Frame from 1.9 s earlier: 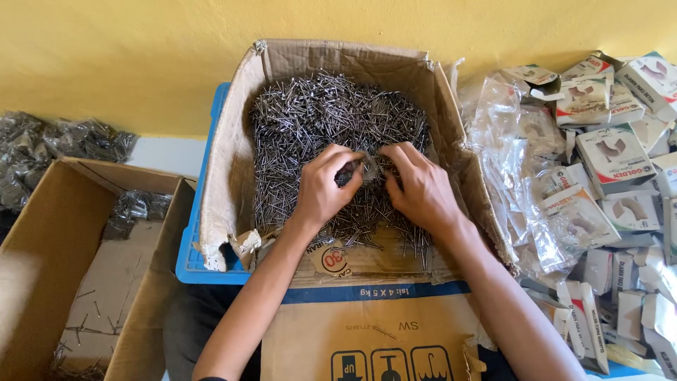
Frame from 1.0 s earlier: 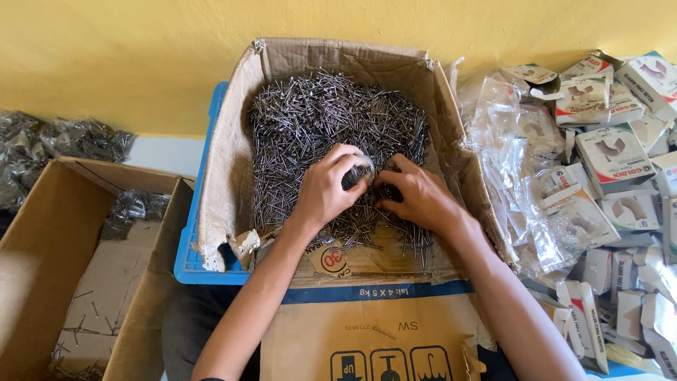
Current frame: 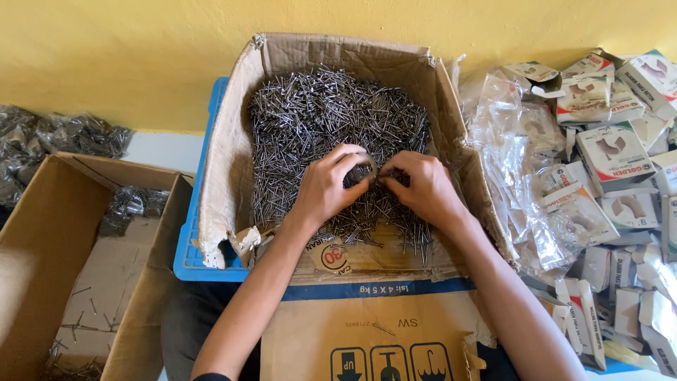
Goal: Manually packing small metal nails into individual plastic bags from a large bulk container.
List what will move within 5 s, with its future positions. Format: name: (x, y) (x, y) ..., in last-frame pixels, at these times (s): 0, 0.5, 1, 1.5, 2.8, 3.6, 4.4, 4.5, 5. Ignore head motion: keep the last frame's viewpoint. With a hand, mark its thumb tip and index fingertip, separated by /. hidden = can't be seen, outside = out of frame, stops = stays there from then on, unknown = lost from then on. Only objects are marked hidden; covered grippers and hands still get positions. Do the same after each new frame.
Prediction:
right hand: (386, 180)/(382, 174) (379, 162)/(384, 156) (375, 171)/(374, 168) (375, 174)/(376, 171) (369, 181)/(376, 183) (370, 171)/(375, 180) (365, 177)/(373, 188) stops

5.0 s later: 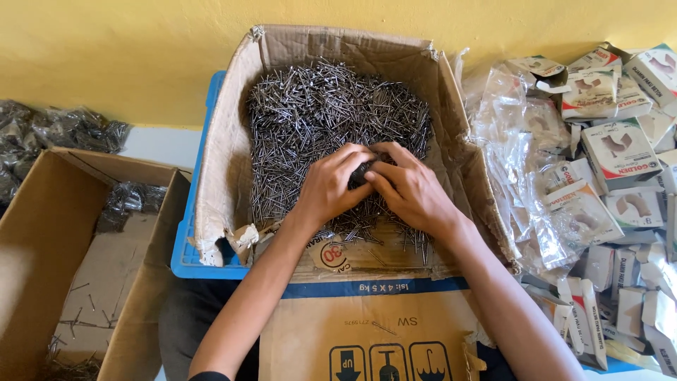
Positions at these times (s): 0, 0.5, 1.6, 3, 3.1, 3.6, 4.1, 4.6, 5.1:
left hand: (377, 180)/(374, 163) (363, 167)/(370, 163) (373, 176)/(370, 166) (373, 176)/(371, 164) (374, 176)/(371, 164) (376, 176)/(374, 162) (378, 176)/(373, 162) (373, 174)/(373, 161) (373, 174)/(373, 160)
right hand: (367, 172)/(373, 186) (393, 165)/(394, 145) (396, 166)/(394, 157) (395, 165)/(386, 158) (396, 165)/(388, 158) (388, 161)/(388, 151) (377, 171)/(372, 169) (387, 184)/(384, 161) (388, 175)/(385, 169)

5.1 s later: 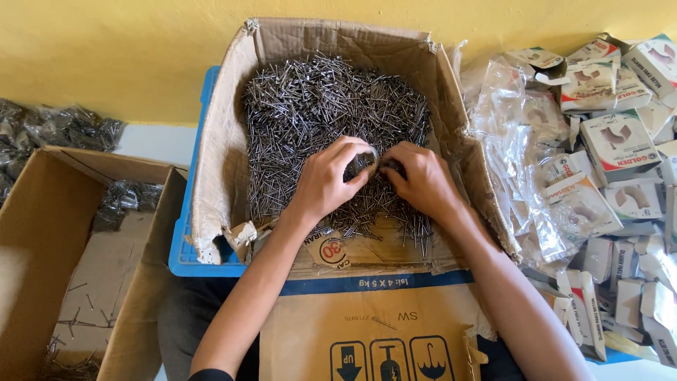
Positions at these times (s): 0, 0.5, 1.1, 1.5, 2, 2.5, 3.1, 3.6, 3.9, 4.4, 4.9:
left hand: (371, 168)/(371, 154) (373, 167)/(367, 153) (376, 169)/(371, 156) (377, 170)/(372, 157) (366, 161)/(367, 151) (362, 157)/(359, 142) (360, 156)/(358, 151) (360, 168)/(362, 162) (360, 166)/(360, 166) (356, 160)/(359, 156) (369, 167)/(367, 153)
right hand: (386, 170)/(384, 163) (394, 157)/(390, 151) (377, 160)/(374, 155) (378, 162)/(376, 158) (388, 176)/(384, 157) (377, 177)/(370, 156) (379, 179)/(373, 160) (378, 180)/(372, 163) (378, 180)/(374, 164) (387, 174)/(384, 168) (386, 148)/(389, 142)

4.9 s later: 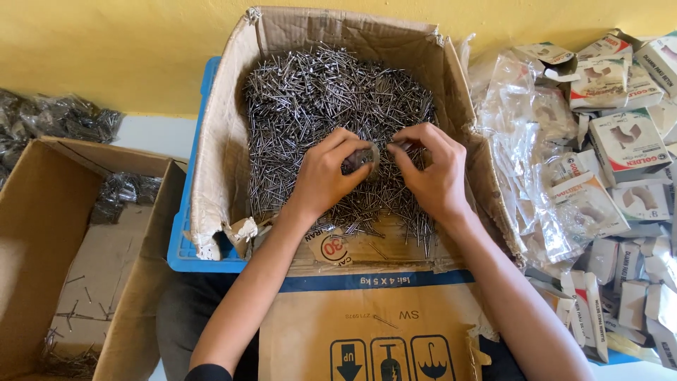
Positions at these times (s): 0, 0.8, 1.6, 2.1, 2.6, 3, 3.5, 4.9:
left hand: (371, 164)/(370, 149) (375, 166)/(372, 151) (363, 158)/(372, 147) (363, 152)/(369, 143) (366, 153)/(368, 142) (367, 151)/(369, 140) (366, 154)/(370, 144) (376, 167)/(370, 159)
right hand: (390, 145)/(393, 138) (386, 153)/(384, 147) (374, 182)/(372, 158) (367, 184)/(375, 155) (371, 178)/(374, 152) (378, 180)/(376, 154) (394, 182)/(390, 163) (376, 166)/(373, 163)

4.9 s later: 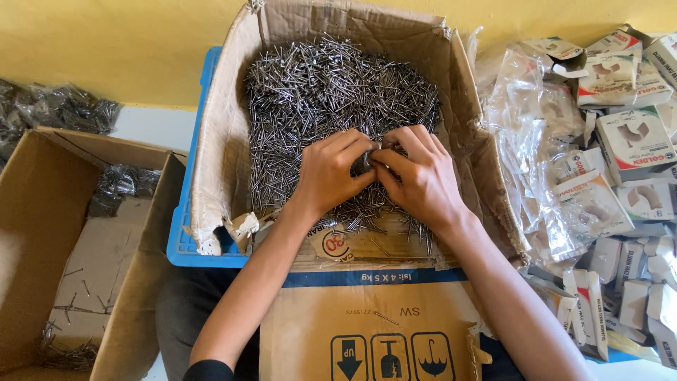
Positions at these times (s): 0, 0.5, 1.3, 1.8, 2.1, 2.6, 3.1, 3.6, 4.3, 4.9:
small clear plastic bag of nails: (366, 159) (370, 155) (380, 151) (383, 148) (382, 150) (384, 150) (382, 150) (375, 158) stops
left hand: (380, 162)/(373, 154) (373, 158)/(374, 143) (386, 184)/(370, 170) (388, 178)/(379, 158) (380, 169)/(379, 156) (371, 159)/(373, 152) (375, 162)/(376, 143) (380, 156)/(378, 152) (385, 159)/(387, 152) (382, 154)/(387, 149)
right hand: (380, 161)/(378, 159) (371, 176)/(377, 126) (380, 171)/(387, 123) (388, 155)/(391, 122) (392, 151)/(394, 120) (380, 170)/(384, 121) (395, 159)/(387, 134) (393, 168)/(389, 159) (377, 170)/(380, 154) (388, 174)/(384, 163)

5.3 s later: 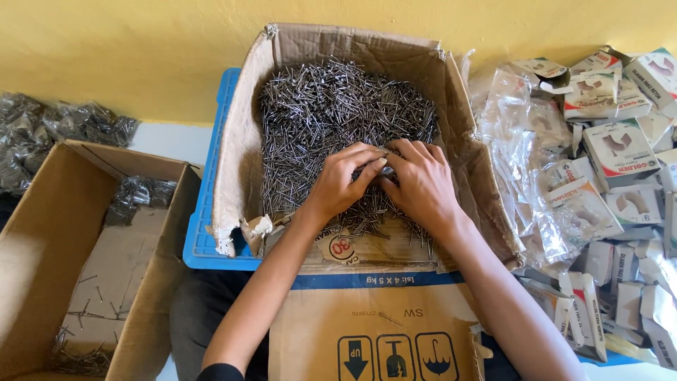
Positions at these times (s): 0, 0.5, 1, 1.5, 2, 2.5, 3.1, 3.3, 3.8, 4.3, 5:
left hand: (383, 161)/(389, 158) (380, 159)/(382, 158) (374, 165)/(378, 160) (385, 172)/(382, 157) (386, 172)/(381, 159) (370, 162)/(373, 144) (376, 166)/(376, 155) (384, 166)/(378, 157) stops
right hand: (386, 182)/(388, 167) (403, 158)/(404, 150) (406, 172)/(402, 167) (392, 158)/(388, 154) (392, 160)/(382, 165) (401, 177)/(399, 167) (399, 153)/(398, 149) (400, 152)/(398, 147) (385, 163)/(388, 162) (384, 165)/(387, 169) (395, 157)/(387, 161)

